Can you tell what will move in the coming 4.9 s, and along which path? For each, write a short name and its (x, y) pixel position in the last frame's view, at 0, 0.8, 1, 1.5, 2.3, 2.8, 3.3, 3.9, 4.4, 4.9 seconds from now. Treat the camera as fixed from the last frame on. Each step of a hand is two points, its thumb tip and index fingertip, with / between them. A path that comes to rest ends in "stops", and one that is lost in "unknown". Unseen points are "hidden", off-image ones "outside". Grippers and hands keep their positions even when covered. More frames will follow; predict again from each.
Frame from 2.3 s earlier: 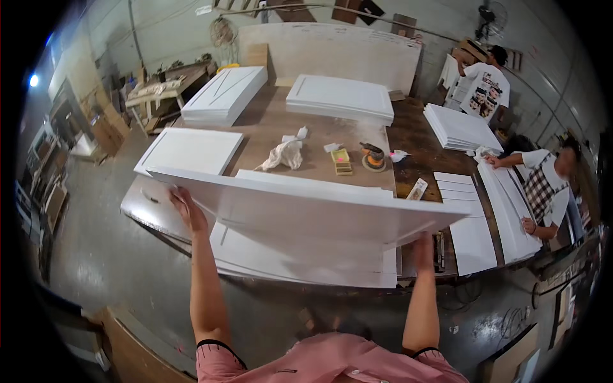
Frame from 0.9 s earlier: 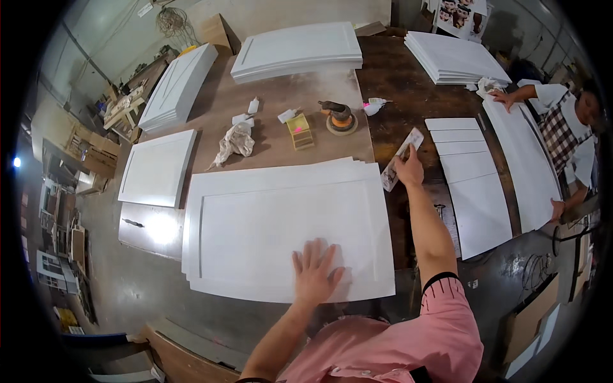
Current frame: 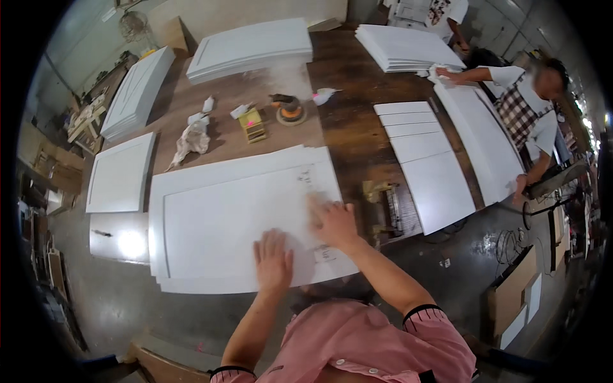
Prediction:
short white wooden strip: (448, 215) (421, 171) (426, 180) (428, 187) (413, 204) (346, 234) (313, 243) (280, 240) (290, 229) (290, 220)
left hand: (292, 253)/(284, 236) (278, 253)/(274, 241) (279, 253)/(276, 240) (279, 253)/(275, 239) (336, 245)/(336, 236) (329, 259)/(339, 253) (315, 256)/(306, 229) (274, 238)/(271, 223) (296, 227)/(275, 217) (301, 219)/(282, 210)
right hand: (310, 225)/(310, 199) (407, 186)/(415, 177) (416, 186)/(424, 175) (422, 184)/(425, 178) (448, 175)/(403, 167) (371, 174)/(323, 185) (395, 210)/(385, 203) (416, 238)/(409, 229) (313, 218)/(310, 201) (312, 210)/(310, 203)

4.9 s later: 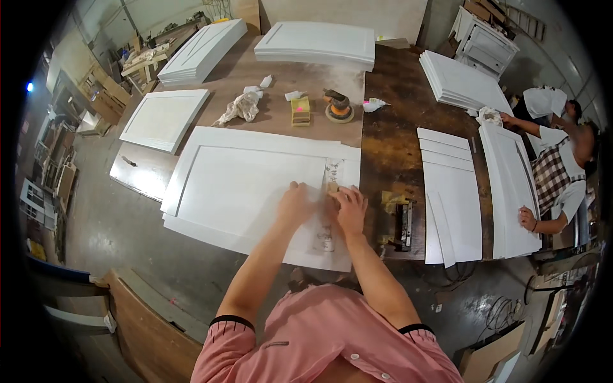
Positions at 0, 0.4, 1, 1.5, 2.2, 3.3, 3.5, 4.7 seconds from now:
yellow and black nail gun: (398, 220) (398, 220) (398, 220) (397, 212) (351, 164) (345, 210) (335, 230) (371, 208)
left hand: (318, 204)/(304, 191) (317, 202)/(304, 189) (317, 211)/(315, 193) (312, 209)/(304, 185) (315, 209)/(308, 184) (312, 221)/(304, 196) (309, 249)/(303, 220) (308, 235)/(300, 212)
right hand: (331, 201)/(332, 194) (332, 202)/(331, 194) (331, 202)/(334, 194) (378, 219)/(392, 193) (342, 144)/(343, 136) (344, 208)/(339, 187) (335, 237)/(328, 213) (332, 208)/(344, 184)

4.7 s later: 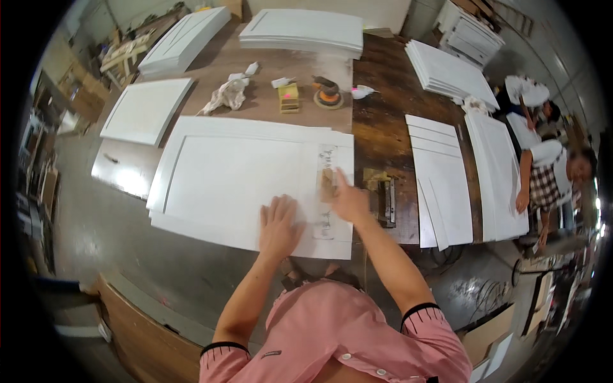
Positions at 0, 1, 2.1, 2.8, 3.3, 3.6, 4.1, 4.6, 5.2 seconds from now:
white cabinet door panel: (251, 184) (242, 189) (247, 210) outside outside outside outside outside hidden
white spacer jig with wooden handle: (327, 187) (384, 173) stops
left hand: (305, 225)/(295, 202) (281, 252)/(292, 231) (211, 254)/(207, 257) outside outside outside outside outside (269, 311)/(255, 301)
right hand: (326, 196)/(337, 171) (360, 236)/(357, 206) (333, 213)/(327, 206) (270, 340)/(246, 333) outside outside outside outside (338, 234)/(339, 223)

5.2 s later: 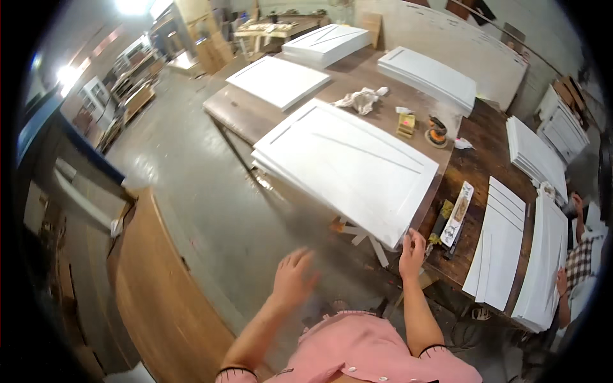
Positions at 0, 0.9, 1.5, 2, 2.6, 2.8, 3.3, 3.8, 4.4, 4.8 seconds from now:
white cabinet door panel: (347, 168) (334, 148) (364, 142) (352, 188) (348, 181) stops
white spacer jig with wooden handle: (459, 212) (459, 212) (459, 212) (457, 208) (393, 212) (411, 202) (413, 198) (413, 198) (413, 198) (409, 201)
short white wooden strip: (487, 268) (487, 268) (487, 268) (487, 268) (487, 268) (487, 268) (486, 263) (445, 223) (394, 196) (396, 193)
left hand: (316, 271)/(312, 255) (327, 130)/(327, 111) (269, 89)/(272, 95) (294, 134)/(293, 130) (363, 204)/(370, 185) (362, 201)/(368, 184) (361, 194)/(366, 183) (402, 215)/(406, 209) (389, 203)/(390, 196) (397, 204)/(388, 189)
right hand: (407, 237)/(410, 231) (470, 212)/(465, 210) (434, 178)/(441, 177) (452, 209)/(465, 206) (389, 215)/(402, 205) (404, 205)/(417, 197) (479, 260)/(493, 258) (446, 227)/(447, 219) (396, 199)/(400, 194) (404, 203)/(415, 192)

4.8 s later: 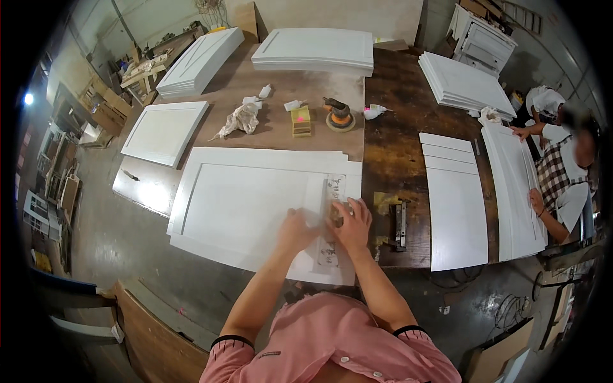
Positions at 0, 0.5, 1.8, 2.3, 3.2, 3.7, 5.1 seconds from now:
left hand: (321, 229)/(305, 214) (320, 224)/(308, 209) (317, 231)/(319, 210) (318, 202)/(309, 174) (307, 181)/(300, 180) (307, 186)/(301, 178) (320, 211)/(319, 181)
right hand: (329, 220)/(336, 203) (329, 220)/(335, 203) (330, 219)/(336, 202) (330, 221)/(337, 205) (331, 220)/(338, 205) (330, 219)/(338, 205) (372, 221)/(385, 204)

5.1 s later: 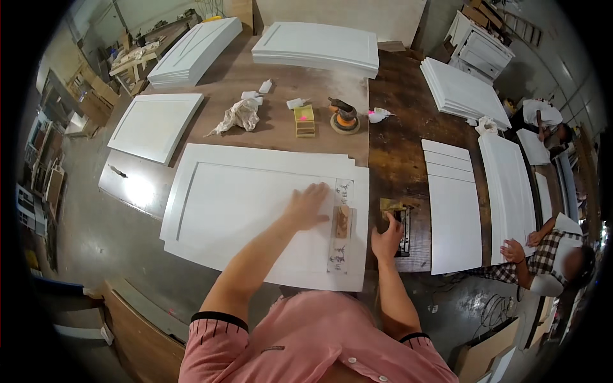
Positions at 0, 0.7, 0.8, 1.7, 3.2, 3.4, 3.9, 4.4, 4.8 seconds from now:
white cabinet door panel: (263, 213) (263, 213) (263, 213) (263, 213) (263, 213) (263, 213) (267, 217) (246, 213) (281, 175)
white spacer jig with wooden handle: (342, 223) (342, 223) (342, 223) (342, 223) (342, 223) (345, 224) (398, 216) (395, 212) hidden
yellow and black nail gun: (396, 224) (377, 189) (364, 188) (374, 227) (402, 233) (402, 233) hidden hidden hidden
left hand: (325, 218)/(325, 187) (328, 220)/(337, 199) (327, 219)/(337, 198) (321, 248)/(313, 216) (317, 261)/(311, 233) (317, 259)/(311, 233) (319, 287)/(322, 259) (292, 270)/(305, 249) (259, 245)/(237, 236)
right hand: (375, 228)/(389, 212) (369, 180)/(365, 167) (351, 183)/(351, 181) (361, 228)/(362, 202) (352, 229)/(365, 212) (337, 232)/(345, 213) (399, 220)/(407, 209) (372, 246)/(371, 231) (389, 225)/(392, 209)

